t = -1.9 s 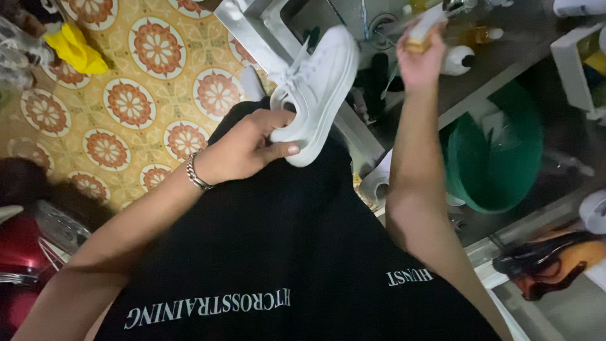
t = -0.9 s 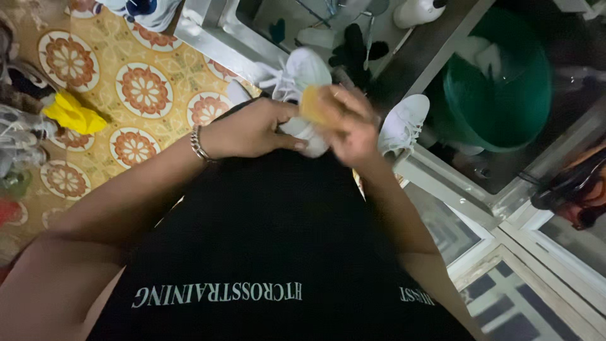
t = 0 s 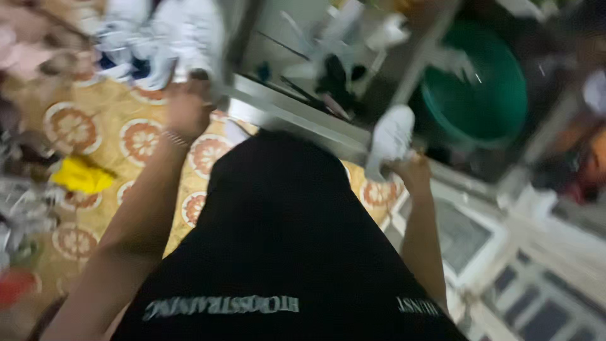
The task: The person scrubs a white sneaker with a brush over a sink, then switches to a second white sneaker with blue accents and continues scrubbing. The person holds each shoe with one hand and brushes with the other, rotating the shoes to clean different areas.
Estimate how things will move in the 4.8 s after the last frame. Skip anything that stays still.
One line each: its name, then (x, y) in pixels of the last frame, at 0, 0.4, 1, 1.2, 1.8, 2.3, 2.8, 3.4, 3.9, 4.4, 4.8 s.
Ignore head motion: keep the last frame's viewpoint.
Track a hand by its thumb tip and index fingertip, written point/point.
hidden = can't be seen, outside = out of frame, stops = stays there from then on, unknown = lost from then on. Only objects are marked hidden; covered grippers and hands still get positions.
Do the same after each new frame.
yellow scrub brush: (415, 159) (402, 154) (347, 68) (348, 28) (337, 69) (308, 93) (312, 98) (279, 102) (257, 145) (292, 93) (265, 154)
all-white sneaker: (197, 43) (203, 59) stops
all-white sneaker: (390, 140) (380, 137) (307, 114) (284, 100) (283, 138) (289, 152) (288, 154) (272, 158) (261, 172) (273, 159) (270, 180)
left hand: (204, 110)/(204, 108) (310, 133)/(312, 130) (317, 148)/(289, 126) (295, 133)/(272, 127) (302, 147)/(270, 123) (301, 140)/(318, 112) (299, 138)/(313, 110) (274, 136)/(281, 108) (269, 146)/(267, 135) (282, 149)/(284, 99) (280, 150)/(275, 140)
right hand: (389, 158)/(413, 151) (368, 154)/(385, 148) (349, 53)/(341, 63) (350, 19)/(342, 26) (349, 42)/(337, 41) (309, 58)/(316, 70) (307, 78)/(315, 89) (261, 80)/(279, 96) (241, 99)/(254, 104) (273, 62)/(299, 77) (257, 104)/(271, 117)

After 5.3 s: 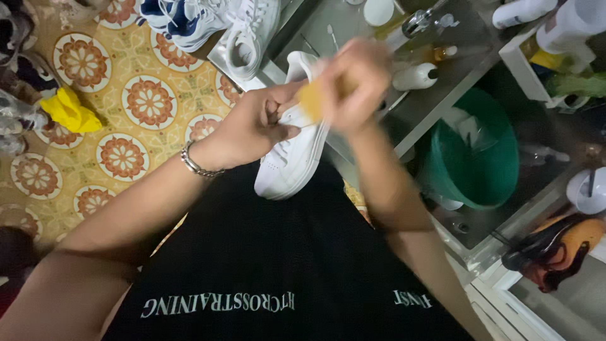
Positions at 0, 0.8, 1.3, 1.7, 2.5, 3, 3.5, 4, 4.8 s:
yellow scrub brush: (319, 98) (370, 79) (389, 49) (383, 55) (365, 93) (374, 97) (336, 127) (350, 115) (376, 106)
all-white sneaker: (294, 137) (296, 111) (284, 110) (290, 109) (320, 143) (321, 141) (311, 148) (318, 153) (336, 152)
left hand: (303, 134)/(317, 86) (287, 125)/(296, 75) (278, 116)/(272, 88) (291, 107)/(285, 87) (338, 143)/(354, 98) (343, 147)/(361, 98) (319, 136)/(335, 117) (340, 159)/(336, 129) (344, 163)/(367, 107)
right hand: (331, 56)/(347, 61) (393, 70)/(365, 69) (401, 46)/(389, 33) (395, 56)/(382, 42) (375, 63)/(381, 82) (361, 79)/(373, 94) (334, 103)/(349, 113) (367, 64)/(381, 78) (382, 58)/(391, 82)

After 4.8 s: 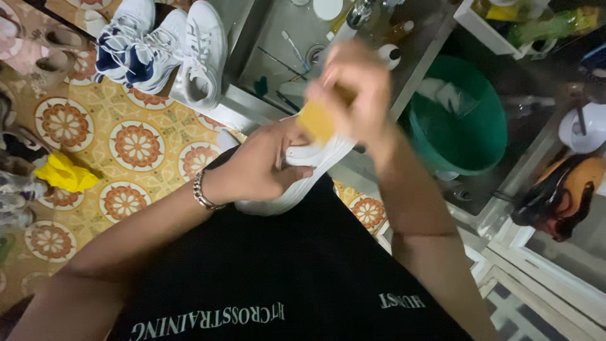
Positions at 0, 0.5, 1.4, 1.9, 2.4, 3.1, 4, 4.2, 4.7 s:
yellow scrub brush: (323, 116) (351, 45) (336, 78) (315, 146) (282, 161) (253, 137) (243, 159) (259, 137) (252, 144)
all-white sneaker: (301, 166) (325, 135) (269, 144) (291, 158) (274, 152) (245, 159) (221, 153) (233, 153) (230, 145)
left hand: (312, 173)/(320, 115) (312, 165)/(316, 116) (280, 164)/(276, 150) (303, 174)/(302, 159) (293, 175)/(290, 160) (259, 170)/(252, 151) (258, 171)/(234, 175) (257, 169)/(246, 166) (259, 166)/(251, 163)
right hand: (314, 70)/(331, 89) (349, 31)/(352, 29) (352, 73)/(334, 63) (309, 128)/(315, 139) (276, 139)/(292, 153) (241, 113)/(259, 122) (237, 124)/(256, 137) (246, 120)/(260, 132) (241, 125)/(260, 137)

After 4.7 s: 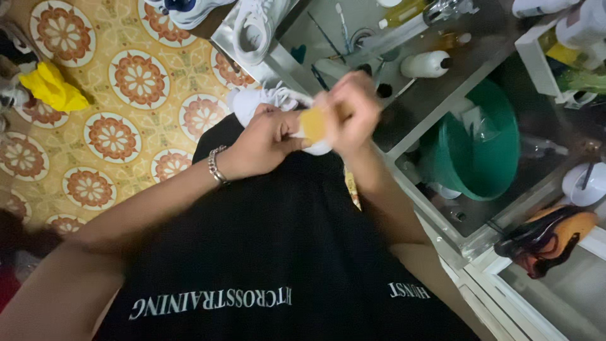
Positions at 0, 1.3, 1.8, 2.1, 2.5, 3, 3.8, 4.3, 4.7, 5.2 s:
yellow scrub brush: (318, 121) (410, 34) (403, 46) (361, 106) (365, 110) (331, 144) (312, 152) (341, 120) (346, 123) (321, 153)
all-white sneaker: (284, 114) (311, 118) (318, 104) (331, 112) (337, 123) (337, 107) (325, 105) (313, 127) (308, 114) (303, 104)
left hand: (306, 143)/(301, 139) (310, 154)/(310, 128) (301, 160)/(309, 115) (314, 164)/(334, 105) (320, 167)/(354, 119) (318, 155)/(330, 143) (314, 159)/(324, 139) (309, 159)/(293, 139) (316, 143)/(324, 127) (325, 152)/(317, 142)
right hand: (314, 98)/(327, 116) (428, 27)/(405, 21) (421, 40)/(397, 37) (386, 84)/(378, 81) (373, 92)/(376, 104) (334, 116)/(344, 133) (326, 109)/(336, 127) (346, 97)/(352, 117) (349, 104)/(357, 125) (346, 113)/(351, 134)

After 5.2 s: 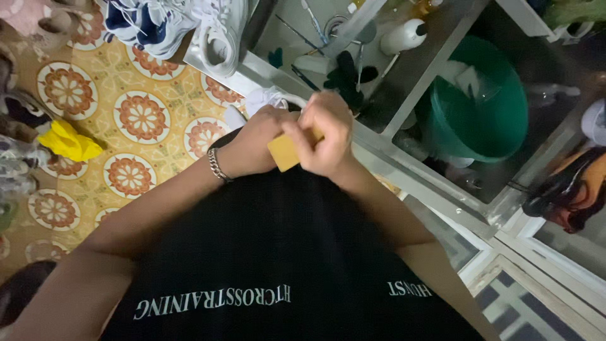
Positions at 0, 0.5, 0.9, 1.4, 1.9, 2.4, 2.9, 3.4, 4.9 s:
yellow scrub brush: (291, 149) (379, 99) (362, 40) (340, 4) (311, 47) (265, 90) (339, 47) (368, 90) (355, 32)
all-white sneaker: (272, 106) (348, 63) outside outside (281, 35) (301, 48) outside outside outside
white sneaker with blue accents: (169, 27) (169, 27) (169, 27) (169, 27) (169, 27) (169, 27) (169, 27) (169, 27) (153, 9)
left hand: (305, 147)/(294, 139) (309, 139)/(311, 139) (281, 87)/(289, 41) (255, 56)/(226, 8) (278, 94)/(262, 45) (288, 110)/(282, 78) (280, 30)/outside outside (208, 95)/(175, 73)
right hand: (304, 104)/(317, 124) (403, 90)/(364, 83) (324, 41)/(318, 34) (292, 7)/outside (327, 42)/(330, 16) (274, 55)/(287, 72) (348, 34)/(349, 33) (379, 72)/(364, 83) (350, 32)/(353, 33)

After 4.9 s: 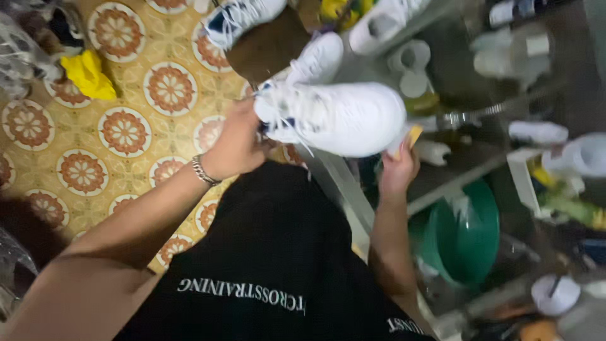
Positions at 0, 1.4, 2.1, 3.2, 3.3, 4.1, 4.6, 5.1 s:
yellow scrub brush: (405, 140) (367, 171) (354, 179) (359, 172) (342, 186) (427, 126) (417, 146) (389, 199)
white sneaker with blue accents: (331, 117) (361, 166) (361, 168) (367, 167) (371, 170) (350, 170) (355, 173) (361, 187)
left hand: (282, 141)/(271, 116) (328, 170)/(348, 171) (322, 176)/(344, 182) (321, 169)/(351, 172) (320, 167)/(347, 176) (321, 176)/(330, 177) (327, 183)/(329, 182) (344, 191)/(335, 198)
right hand: (402, 139)/(402, 138) (355, 181)/(362, 171) (348, 194)/(349, 185) (370, 185)/(370, 178) (338, 195)/(348, 186) (439, 130)/(430, 120) (423, 157)/(417, 142) (403, 191)/(401, 189)

